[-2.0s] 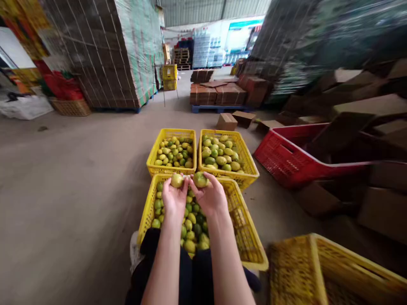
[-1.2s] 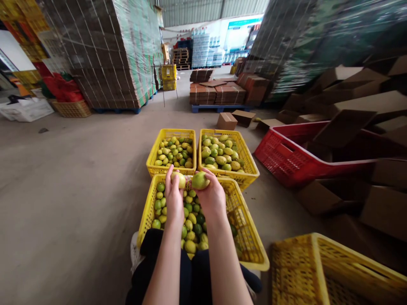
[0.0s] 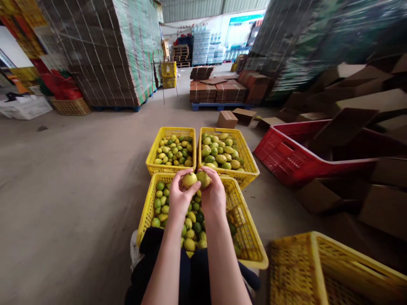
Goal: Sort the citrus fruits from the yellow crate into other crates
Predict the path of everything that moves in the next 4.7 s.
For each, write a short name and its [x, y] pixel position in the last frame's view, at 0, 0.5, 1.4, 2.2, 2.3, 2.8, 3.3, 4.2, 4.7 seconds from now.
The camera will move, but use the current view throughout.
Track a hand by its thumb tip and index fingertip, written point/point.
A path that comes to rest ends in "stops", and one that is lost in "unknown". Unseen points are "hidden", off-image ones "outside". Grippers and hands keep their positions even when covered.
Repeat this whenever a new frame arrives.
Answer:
small yellow lemon: [189, 180] [189, 182] [181, 184] [180, 184] [180, 184] [179, 184] [176, 182] [180, 185] [180, 184]
left hand: [201, 182]/[192, 171] [201, 183]/[194, 173] [176, 171]/[187, 174] [176, 172]/[184, 174] [175, 172]/[184, 174] [175, 173]/[182, 175] [172, 171]/[178, 172] [175, 172]/[182, 176] [180, 174]/[179, 174]

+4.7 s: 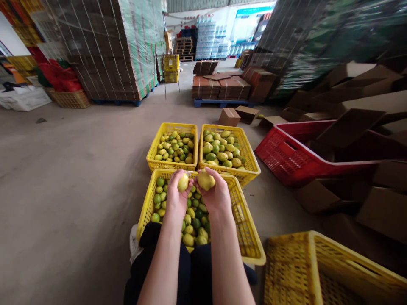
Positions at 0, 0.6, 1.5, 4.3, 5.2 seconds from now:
small yellow lemon: [182, 181] [182, 181] [167, 179] hidden hidden
left hand: [184, 170]/[182, 171] [177, 170]/[185, 173] [163, 167]/[171, 170] [164, 227]/[162, 235] [162, 225]/[161, 230]
right hand: [206, 168]/[206, 169] [206, 167]/[205, 171] [209, 164]/[204, 168] [234, 185]/[233, 186] [205, 195]/[207, 195]

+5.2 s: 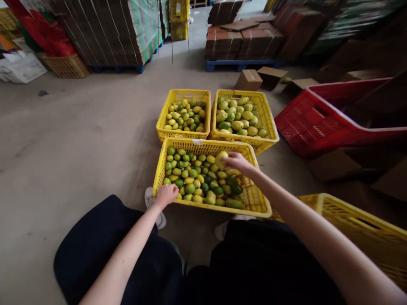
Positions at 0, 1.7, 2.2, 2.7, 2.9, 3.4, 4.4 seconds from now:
large yellow lemon: [221, 159] [334, 178] [293, 157] [264, 160] [275, 157] [272, 154] [249, 157]
yellow lemon with a green patch: hidden hidden [217, 141] [219, 142] [252, 148] [239, 145] [214, 152]
right hand: [220, 161]/[222, 161] [349, 153]/[338, 155] [311, 136]/[300, 136] [273, 138]/[258, 140] [293, 139]/[275, 142] [286, 136]/[272, 136] [247, 136]/[244, 138]

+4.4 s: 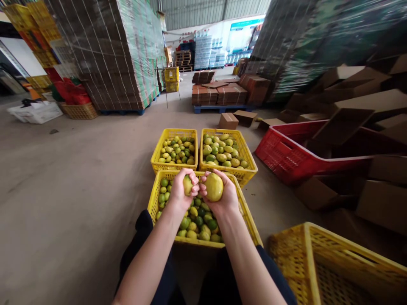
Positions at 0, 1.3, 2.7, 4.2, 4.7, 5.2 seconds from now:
yellow lemon with a green patch: [188, 184] [184, 178] [184, 181] [185, 177] stops
left hand: [193, 171]/[190, 178] [179, 163]/[191, 163] [187, 167]/[190, 175] [184, 166]/[191, 168] [181, 167]/[187, 166] [183, 166]/[187, 168]

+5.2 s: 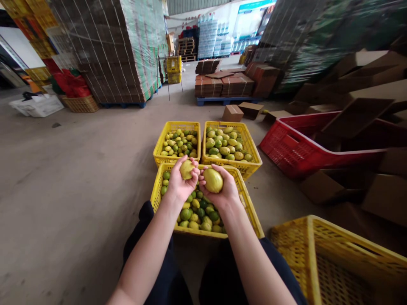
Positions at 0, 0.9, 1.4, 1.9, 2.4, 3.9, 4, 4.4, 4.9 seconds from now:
yellow lemon with a green patch: [186, 169] [190, 172] [190, 172] [187, 172] [188, 172] [179, 168] [177, 168] [173, 170] [173, 170]
left hand: [187, 158]/[191, 160] [190, 161]/[194, 162] [190, 161]/[196, 163] [188, 161]/[192, 164] [189, 162]/[194, 164] [178, 159]/[181, 157] [174, 159]/[178, 156] [174, 158]/[176, 158] [173, 156]/[172, 157]

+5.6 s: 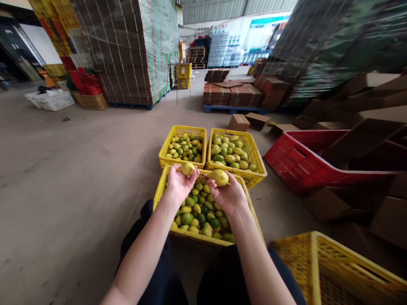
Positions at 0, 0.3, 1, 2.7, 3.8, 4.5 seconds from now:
large yellow lemon: [219, 177] [228, 170] [227, 166] [260, 182] [242, 145] hidden
yellow lemon with a green patch: [187, 169] [193, 160] [199, 158] [184, 171] hidden hidden
left hand: [183, 164]/[191, 161] [201, 164]/[189, 156] [194, 158]/[193, 156] [189, 169]/[184, 169] [176, 205]/[174, 196] [177, 204]/[174, 197]
right hand: [222, 171]/[215, 169] [219, 171]/[232, 164] [232, 165]/[232, 163] [265, 176]/[251, 171] [253, 147]/[244, 152] [220, 194]/[219, 195]

